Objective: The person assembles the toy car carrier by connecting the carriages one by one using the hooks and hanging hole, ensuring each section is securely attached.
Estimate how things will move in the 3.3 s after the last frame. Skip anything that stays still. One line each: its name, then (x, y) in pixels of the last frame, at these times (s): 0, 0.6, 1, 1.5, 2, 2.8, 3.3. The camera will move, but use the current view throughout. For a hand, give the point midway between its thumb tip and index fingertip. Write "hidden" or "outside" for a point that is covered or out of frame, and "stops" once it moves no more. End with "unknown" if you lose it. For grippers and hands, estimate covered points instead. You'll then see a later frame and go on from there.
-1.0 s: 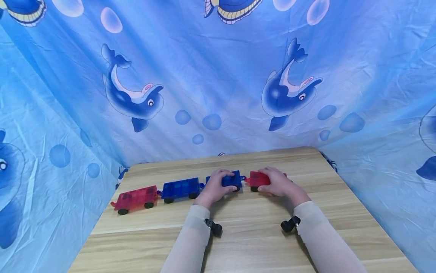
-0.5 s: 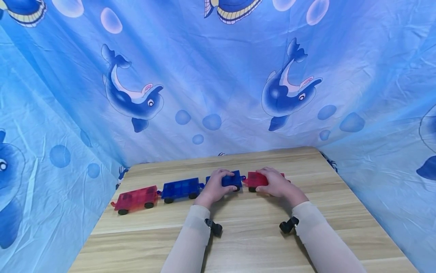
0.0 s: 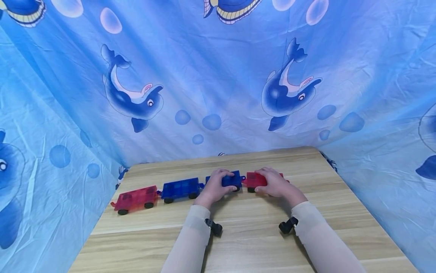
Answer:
red toy carriage: (264, 180) (265, 181) (265, 181) (265, 181) (268, 180) (275, 180) (281, 179)
blue toy carriage: (224, 182) (223, 183) (223, 183) (224, 184) (227, 183) (233, 182) (239, 182)
blue toy carriage: (181, 189) (181, 189) (181, 189) (181, 189) (184, 189) (190, 187) (196, 186)
red toy carriage: (136, 199) (136, 199) (136, 199) (136, 199) (139, 198) (146, 196) (152, 195)
left hand: (232, 182) (232, 183) (232, 183) (232, 185) (229, 183) (206, 184) (199, 184)
right hand: (252, 181) (253, 181) (253, 181) (254, 181) (257, 180) (264, 180) (271, 180)

